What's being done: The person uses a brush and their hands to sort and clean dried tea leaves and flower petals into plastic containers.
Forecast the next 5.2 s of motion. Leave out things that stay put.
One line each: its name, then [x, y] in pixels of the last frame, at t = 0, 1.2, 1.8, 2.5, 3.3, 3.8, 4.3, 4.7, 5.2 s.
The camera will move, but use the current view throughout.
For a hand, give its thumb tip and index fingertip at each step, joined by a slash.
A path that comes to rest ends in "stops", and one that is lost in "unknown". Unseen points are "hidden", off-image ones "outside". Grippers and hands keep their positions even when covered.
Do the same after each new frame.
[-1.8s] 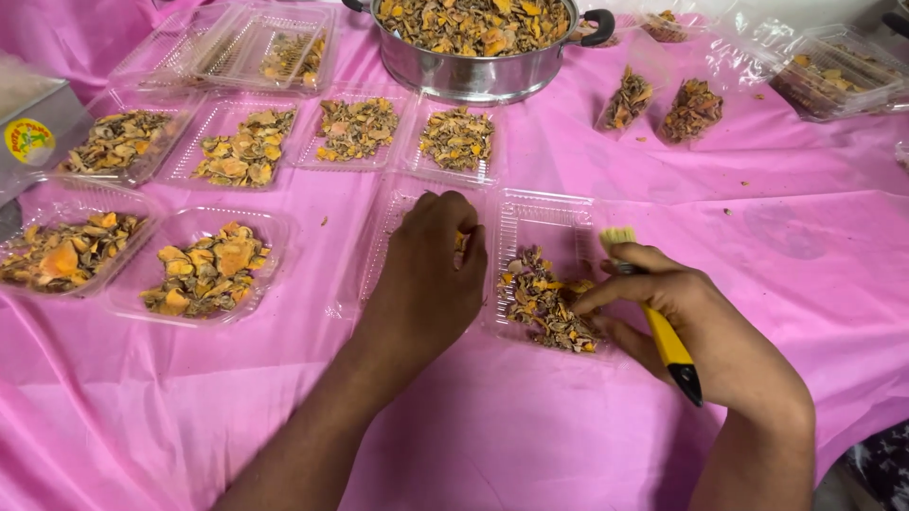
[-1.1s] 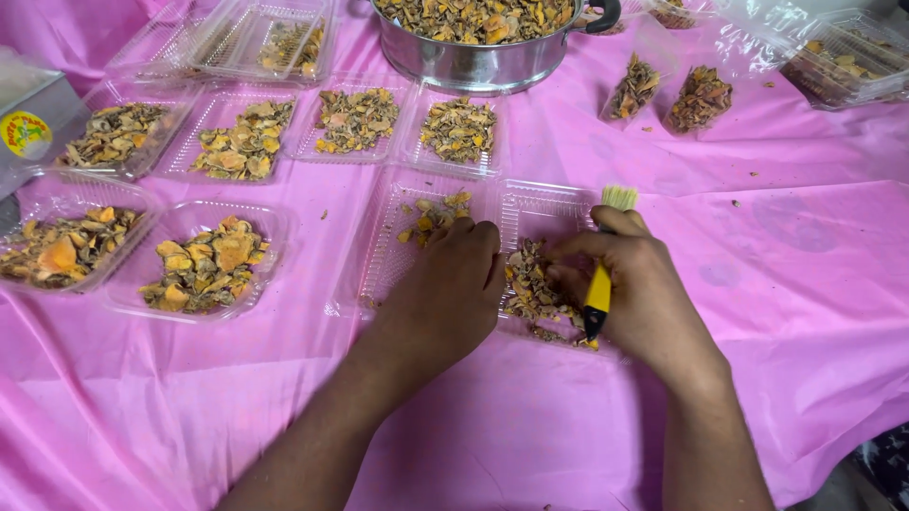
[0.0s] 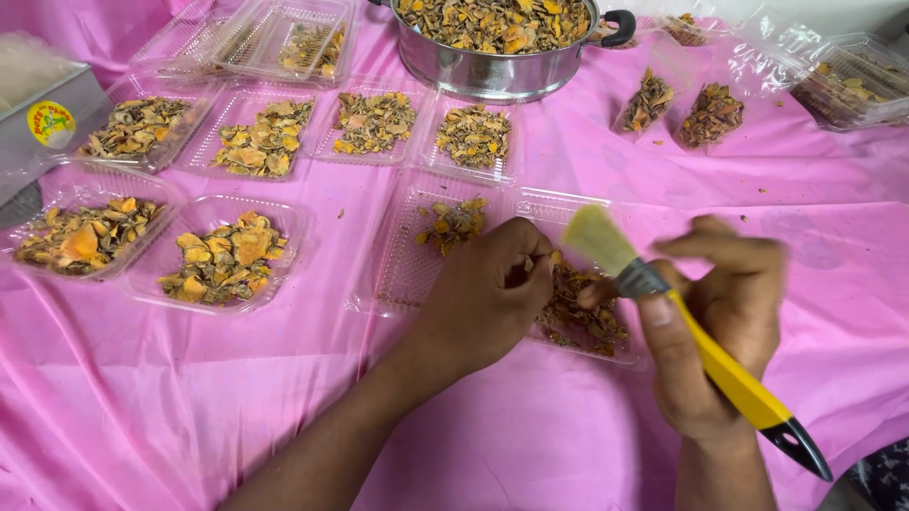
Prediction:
yellow-handled paintbrush: [692, 335] [643, 311] [677, 359] [576, 259] [674, 348] [643, 315] [657, 327] [755, 361] [729, 374]
small orange dried petal piece: [554, 258] [572, 274] hidden hidden hidden hidden hidden hidden hidden
left hand: [541, 270]/[534, 283] [564, 280]/[552, 294] [528, 267]/[536, 272] [495, 243]/[495, 249] [536, 288]/[522, 283] [578, 285]/[578, 278] [580, 282]/[583, 283] [567, 273]/[572, 272] [563, 275]/[568, 266]
right hand: [649, 295]/[684, 259] [577, 283]/[580, 281] [611, 317]/[615, 284] [547, 274]/[524, 262] [628, 309]/[665, 239] [582, 278]/[582, 288] [591, 284]/[585, 292] [714, 300]/[782, 263] [651, 312]/[651, 305]

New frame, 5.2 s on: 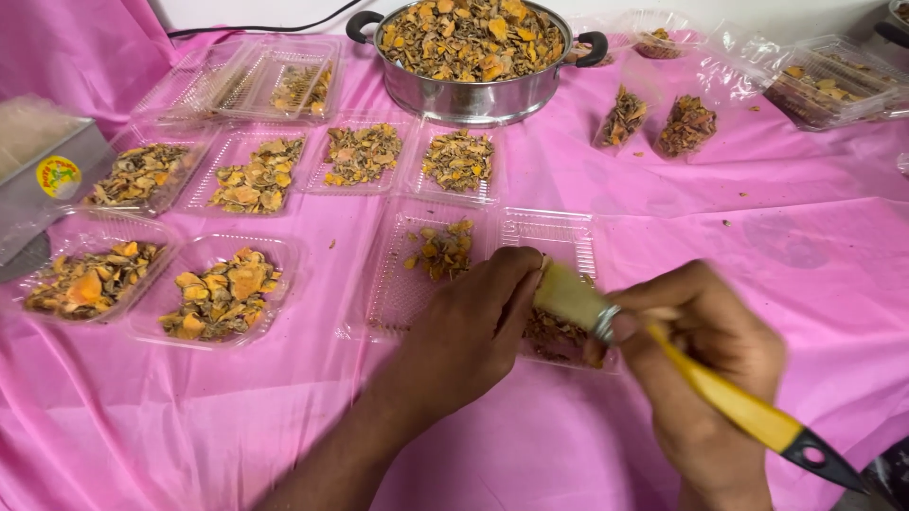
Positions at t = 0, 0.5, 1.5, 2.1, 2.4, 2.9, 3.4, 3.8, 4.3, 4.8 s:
yellow-handled paintbrush: [693, 373] [660, 380] [619, 323] [632, 321] [697, 375] [685, 337] [636, 363] [657, 331] [674, 304] [764, 303]
small tan dried petal piece: [544, 263] [546, 269] [551, 282] [552, 300] [543, 293] [529, 282] hidden hidden hidden hidden
left hand: [535, 287]/[541, 278] [538, 285]/[540, 293] [540, 281]/[548, 291] [539, 306]/[540, 318] [526, 322]/[517, 310] [514, 287]/[494, 302] [511, 277]/[489, 292] [506, 284]/[498, 287] [460, 243]/[456, 266] [513, 310]/[531, 327]
right hand: [618, 318]/[618, 311] [597, 328]/[594, 328] [561, 295]/[566, 277] [568, 299]/[567, 282] [614, 342]/[640, 300] [617, 299]/[626, 279] [565, 338]/[567, 311] [595, 298]/[586, 285] [619, 305]/[593, 284] [682, 245]/[667, 252]

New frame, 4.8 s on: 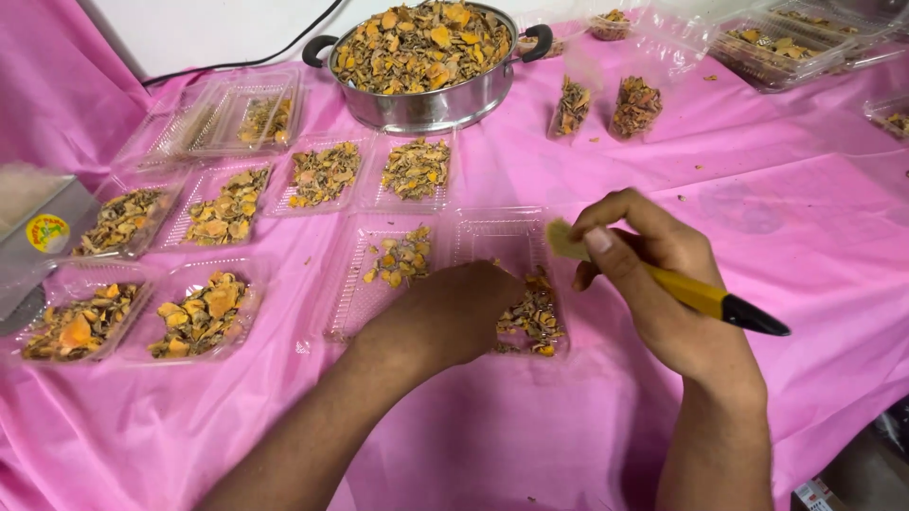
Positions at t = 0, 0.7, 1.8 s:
yellow-handled paintbrush: [666, 281] [569, 308] [535, 309]
left hand: [459, 313]/[480, 326] [458, 300]/[453, 310] [489, 286]/[473, 299]
right hand: [588, 235]/[578, 243] [538, 297]/[516, 310] [492, 325]/[508, 319]

